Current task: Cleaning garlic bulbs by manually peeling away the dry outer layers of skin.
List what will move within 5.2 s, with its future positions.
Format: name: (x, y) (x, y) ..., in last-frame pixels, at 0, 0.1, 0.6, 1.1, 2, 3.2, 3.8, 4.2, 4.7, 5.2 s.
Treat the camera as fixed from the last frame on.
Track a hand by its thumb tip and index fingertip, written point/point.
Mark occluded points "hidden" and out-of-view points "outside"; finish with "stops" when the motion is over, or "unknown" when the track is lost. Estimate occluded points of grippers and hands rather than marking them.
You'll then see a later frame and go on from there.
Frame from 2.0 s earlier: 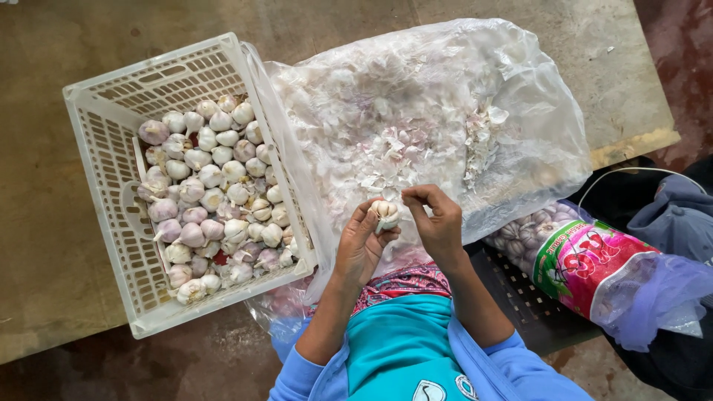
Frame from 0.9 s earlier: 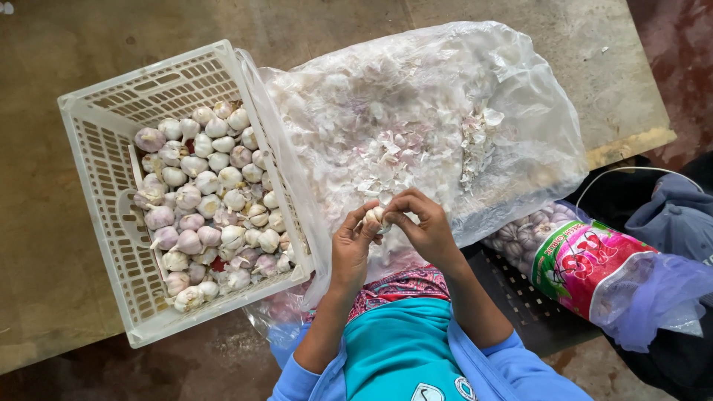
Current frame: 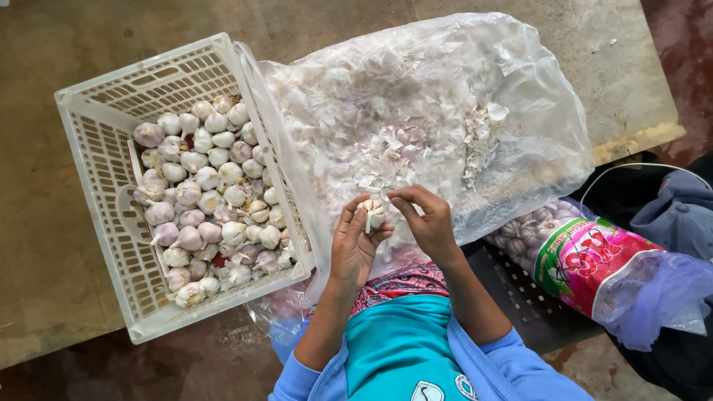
left hand: (362, 211)/(366, 196) (361, 212)/(366, 198) (361, 211)/(370, 202) (359, 214)/(368, 197) (360, 216)/(375, 200) (362, 214)/(365, 202) (376, 217)/(366, 201) (367, 216)/(365, 207) stops
right hand: (389, 198)/(387, 194) (385, 205)/(382, 203) (385, 221)/(381, 215) (389, 222)/(388, 219) (395, 201)/(389, 201) (391, 214)/(386, 210) (385, 216)/(387, 219) (391, 207)/(389, 208) (387, 212)/(386, 211) (391, 206)/(391, 202)

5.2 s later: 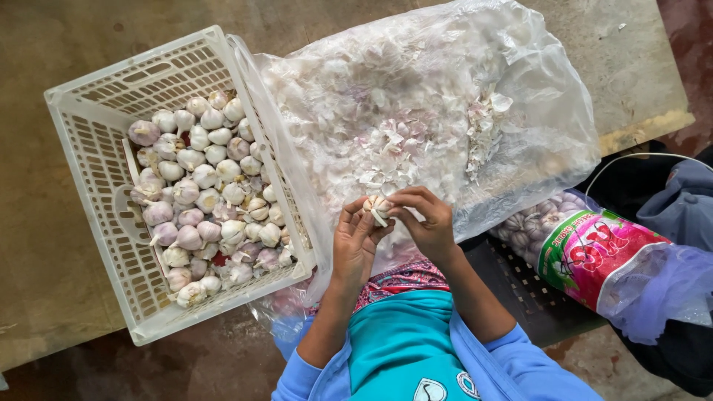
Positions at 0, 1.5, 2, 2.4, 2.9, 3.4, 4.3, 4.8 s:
white garlic bulb with exposed cloves: (378, 208) (370, 208) (372, 209) (359, 205) (372, 205) (378, 207) (371, 206) (372, 214)
left hand: (368, 214)/(366, 200) (360, 214)/(363, 192) (369, 215)/(362, 192) (349, 209)/(362, 191) (362, 211)/(359, 191) (380, 218)/(368, 195) (382, 220)/(363, 194) (371, 219)/(372, 214)
right hand: (392, 202)/(392, 198) (387, 189)/(389, 192) (381, 204)/(380, 203) (387, 195)/(388, 200) (387, 195)/(386, 198) (389, 201)/(391, 198) (382, 211)/(378, 196) (379, 219)/(382, 212)

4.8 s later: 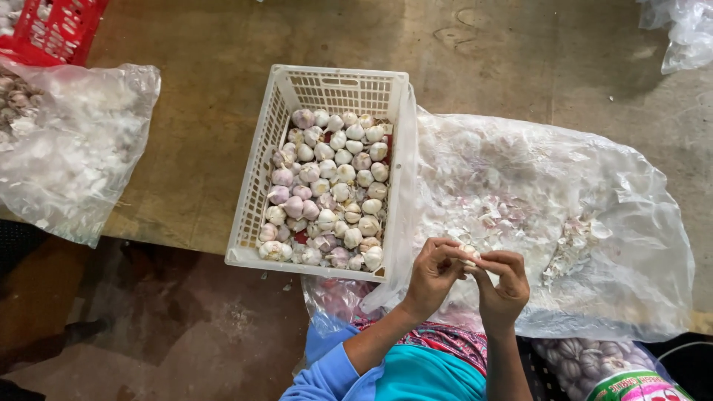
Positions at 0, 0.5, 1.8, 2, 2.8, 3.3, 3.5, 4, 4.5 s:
left hand: (465, 261)/(468, 257) (463, 260)/(460, 256) (446, 250)/(447, 255) (448, 251)/(447, 253) (446, 248)/(462, 245) (448, 251)/(464, 247) (446, 250)/(455, 242) (443, 247)/(458, 243) (450, 255)/(463, 247)
right hand: (469, 265)/(477, 260) (474, 265)/(477, 248) (468, 263)/(472, 246) (469, 264)/(472, 253) (465, 271)/(472, 260) (481, 261)/(481, 264) (467, 264)/(467, 261) (475, 260)/(477, 259) (481, 260)/(481, 261)

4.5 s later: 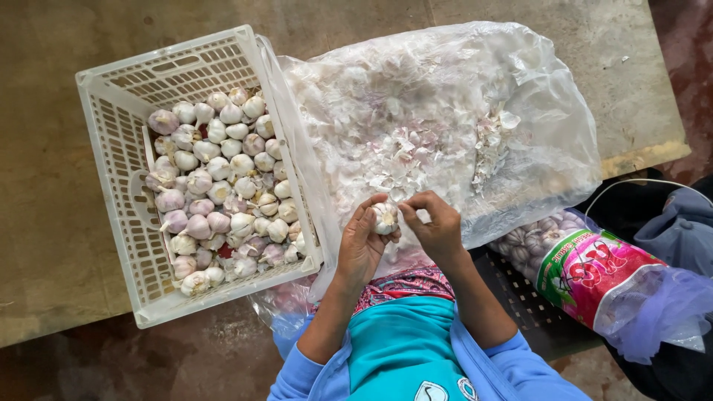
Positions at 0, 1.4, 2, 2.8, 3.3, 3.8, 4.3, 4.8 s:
white garlic bulb with exposed cloves: (384, 217) (378, 213) (383, 212) (411, 206) (471, 212) outside hidden hidden
left hand: (371, 211)/(383, 196) (362, 207)/(374, 187) (385, 219)/(357, 181) (398, 226)/(355, 188) (399, 217)/(395, 202) (389, 185)/(380, 154) (383, 179)/(365, 146) (212, 197)/(186, 180)
right hand: (400, 205)/(401, 207) (391, 214)/(390, 214) (407, 197)/(406, 188) (420, 211)/(411, 191) (484, 211)/(468, 206) outside (676, 284)/outside (451, 215)/(449, 211)

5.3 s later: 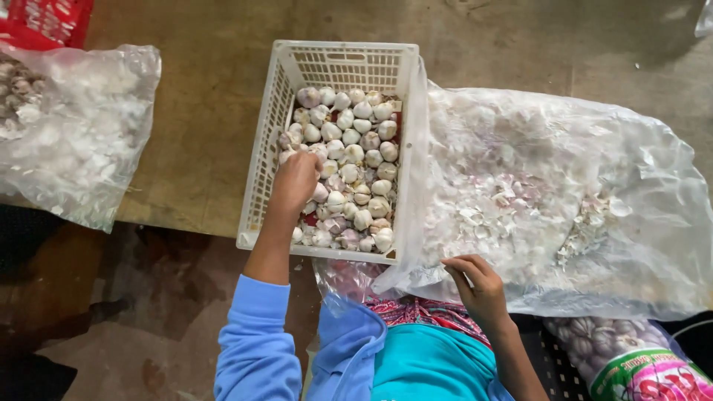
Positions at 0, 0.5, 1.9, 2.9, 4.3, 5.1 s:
left hand: (316, 175)/(321, 173) (305, 191)/(318, 183) (457, 232)/(470, 230) (453, 229)/(467, 223) (466, 241)/(470, 231) (467, 230)/(473, 238)
right hand: (446, 265)/(442, 261) (438, 262)/(434, 255) (476, 245)/(478, 244) (510, 233)/(509, 232) (505, 240)/(505, 239) (474, 252)/(471, 251)

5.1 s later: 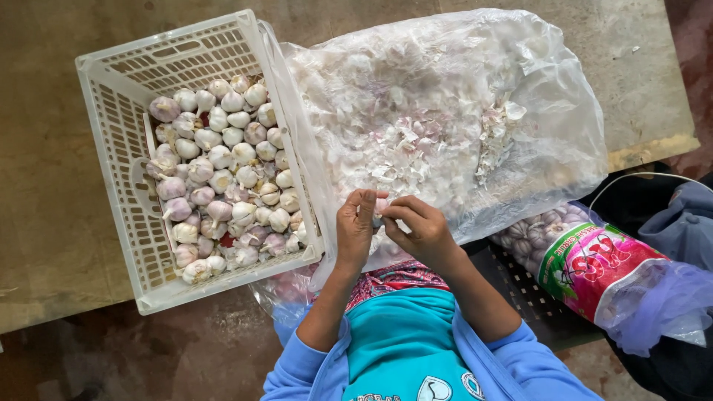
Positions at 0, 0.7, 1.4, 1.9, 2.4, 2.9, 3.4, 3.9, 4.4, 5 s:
pinkish-purple garlic bulb: (378, 209) (382, 202) (381, 204) (380, 201) (384, 202) (388, 207) (384, 205) (386, 210) (393, 206) (389, 202)
left hand: (373, 192)/(385, 195) (379, 207)/(385, 185) (368, 198)/(391, 187) (379, 209)/(382, 185) (370, 197)/(386, 179) (372, 200)/(386, 189) (382, 206)/(378, 192) (385, 205)/(383, 194) (392, 218)/(385, 188) (391, 215)/(375, 189)
right hand: (385, 214)/(381, 214) (400, 193)/(400, 194) (393, 201)/(392, 196) (396, 202)/(392, 200) (401, 199)/(399, 198) (421, 178)/(425, 173) (397, 209)/(394, 205) (401, 216)/(397, 218) (414, 196)/(414, 198) (402, 206)/(401, 196)

